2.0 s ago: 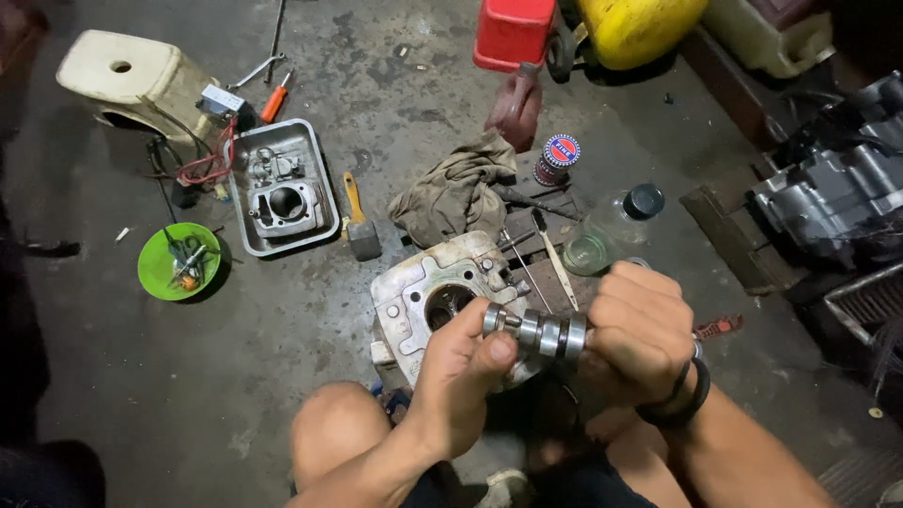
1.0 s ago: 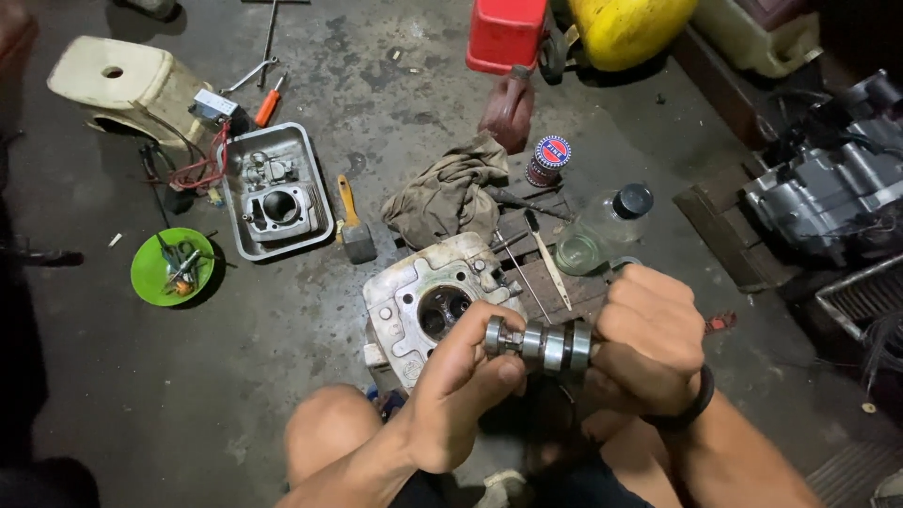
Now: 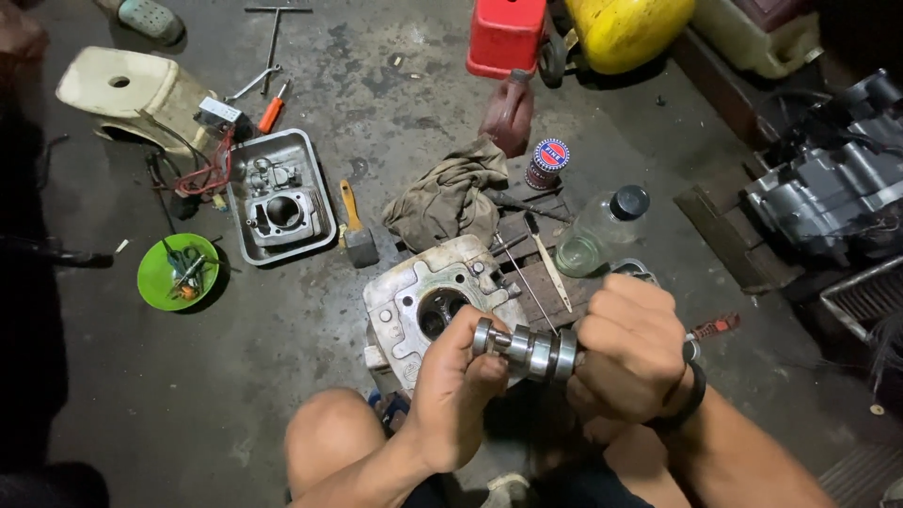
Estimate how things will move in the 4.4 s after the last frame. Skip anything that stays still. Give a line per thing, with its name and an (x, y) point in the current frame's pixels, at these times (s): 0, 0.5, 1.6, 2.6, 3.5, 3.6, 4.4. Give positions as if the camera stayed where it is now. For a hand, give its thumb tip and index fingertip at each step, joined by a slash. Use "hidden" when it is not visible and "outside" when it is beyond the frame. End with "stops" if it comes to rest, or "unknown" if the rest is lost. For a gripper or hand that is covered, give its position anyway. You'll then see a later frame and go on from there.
steel camshaft: (533, 350) (539, 354) (438, 284) (453, 299) (465, 305) stops
thin metal rod: (528, 286) (528, 286) (524, 284) hidden (561, 390) stops
left hand: (497, 357)/(510, 347) (512, 377)/(519, 340) (418, 301)/(416, 272) (435, 318)/(434, 280) (447, 319)/(451, 287) (449, 321)/(450, 285) (459, 325)/(453, 291)
right hand: (561, 358)/(592, 370) (565, 368)/(600, 370) (556, 337)/(596, 332) (612, 314)/(621, 303) (511, 360)/(532, 349) (506, 368)/(518, 359) (499, 367)/(511, 356)

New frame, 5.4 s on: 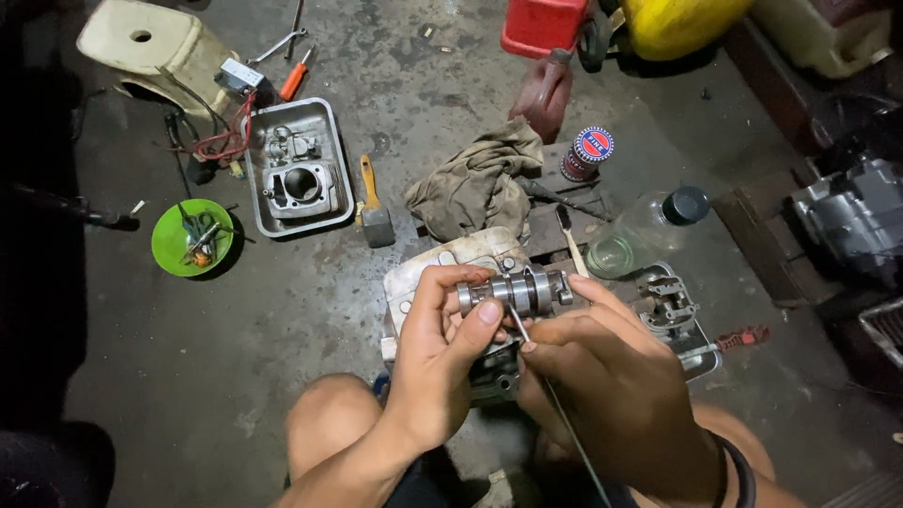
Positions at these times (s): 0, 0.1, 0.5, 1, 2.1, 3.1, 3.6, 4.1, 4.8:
thin metal rod: (557, 404) (556, 404) (562, 404) (566, 399) (571, 396) (579, 395) stops
right hand: (519, 372)/(533, 361) (515, 371)/(531, 362) (518, 368)/(533, 361) (524, 364)/(544, 362) (530, 357)/(545, 363) (537, 352)/(550, 356) stops

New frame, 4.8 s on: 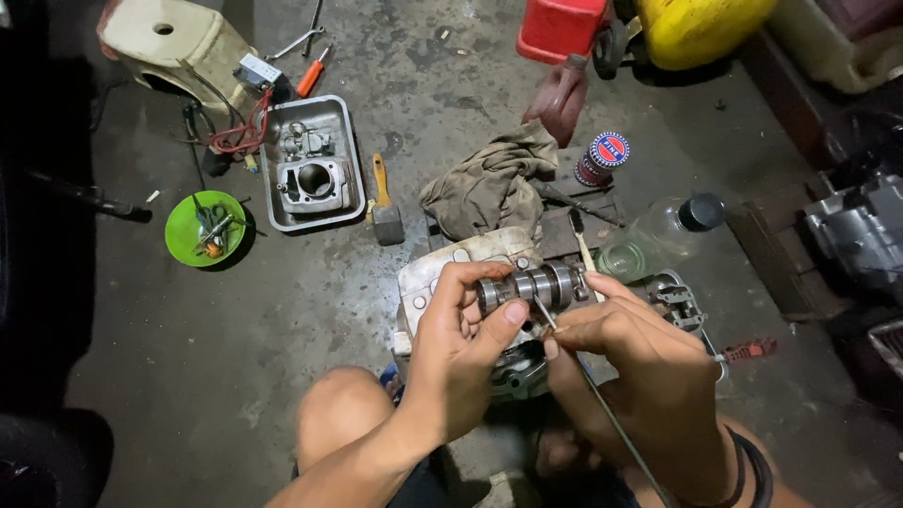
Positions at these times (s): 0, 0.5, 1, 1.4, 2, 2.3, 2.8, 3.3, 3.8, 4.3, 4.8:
steel camshaft: (532, 288) (531, 288) (532, 290) (536, 295) (528, 293) (524, 297) (489, 292) (483, 266) (491, 271) (505, 283) (493, 272)
thin metal rod: (598, 397) (599, 397) (603, 398) (607, 401) (606, 407) (641, 416) (636, 367) (598, 291) (572, 297) stops
left hand: (517, 314)/(508, 273) (516, 312)/(507, 273) (516, 314)/(507, 274) (517, 316)/(511, 279) (509, 314)/(505, 276) (524, 324)/(511, 282) (500, 316)/(483, 275) (456, 281)/(460, 248) (472, 294)/(467, 252) (482, 312)/(480, 265) (474, 298)/(468, 255)
right hand: (553, 355)/(564, 353) (551, 355)/(564, 354) (550, 354)/(564, 353) (554, 357)/(573, 358) (550, 361)/(565, 361) (567, 362)/(581, 366) (640, 336)/(634, 320) (597, 300)/(613, 289) (578, 283)/(573, 250) (538, 313)/(526, 255) (555, 333)/(553, 300)

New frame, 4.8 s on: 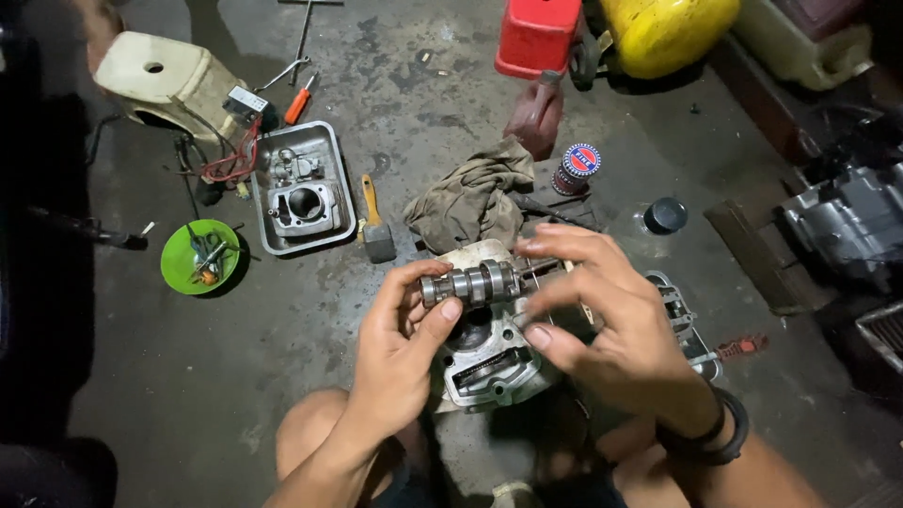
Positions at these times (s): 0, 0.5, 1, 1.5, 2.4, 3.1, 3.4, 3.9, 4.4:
steel camshaft: (470, 285) (468, 281) (478, 286) (481, 290) (485, 296) (480, 305) (467, 288) (489, 311) (482, 295)
left hand: (453, 312)/(446, 270) (452, 311)/(443, 268) (461, 313)/(450, 273) (473, 323)/(459, 281) (481, 332)/(467, 287) (481, 331)/(466, 288) (463, 323)/(449, 280) (491, 338)/(482, 296) (475, 327)/(467, 285)
right hand: (529, 341)/(525, 310) (514, 339)/(508, 257) (504, 343)/(502, 251) (508, 338)/(506, 242) (529, 335)/(525, 255) (519, 342)/(509, 283) (522, 351)/(511, 271) (498, 370)/(486, 256) (535, 344)/(542, 309)

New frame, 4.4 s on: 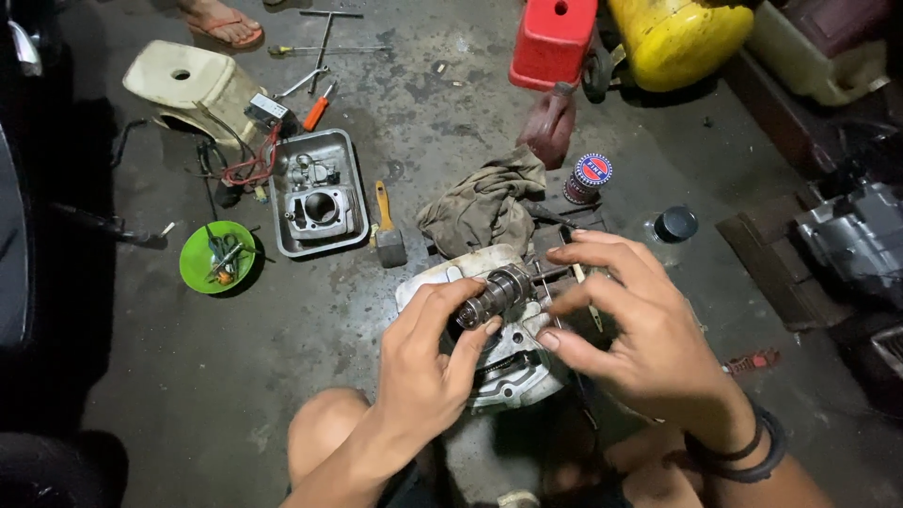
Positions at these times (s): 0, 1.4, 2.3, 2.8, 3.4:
steel camshaft: (494, 296) (512, 321) (480, 285) (483, 299) (499, 299)
left hand: (486, 328)/(479, 286) (510, 342)/(505, 302) (471, 317)/(459, 276) (482, 326)/(471, 285) (481, 326)/(475, 282)
right hand: (544, 346)/(552, 311) (518, 368)/(505, 268) (541, 338)/(544, 263) (533, 351)/(531, 294) (556, 293)/(534, 277)

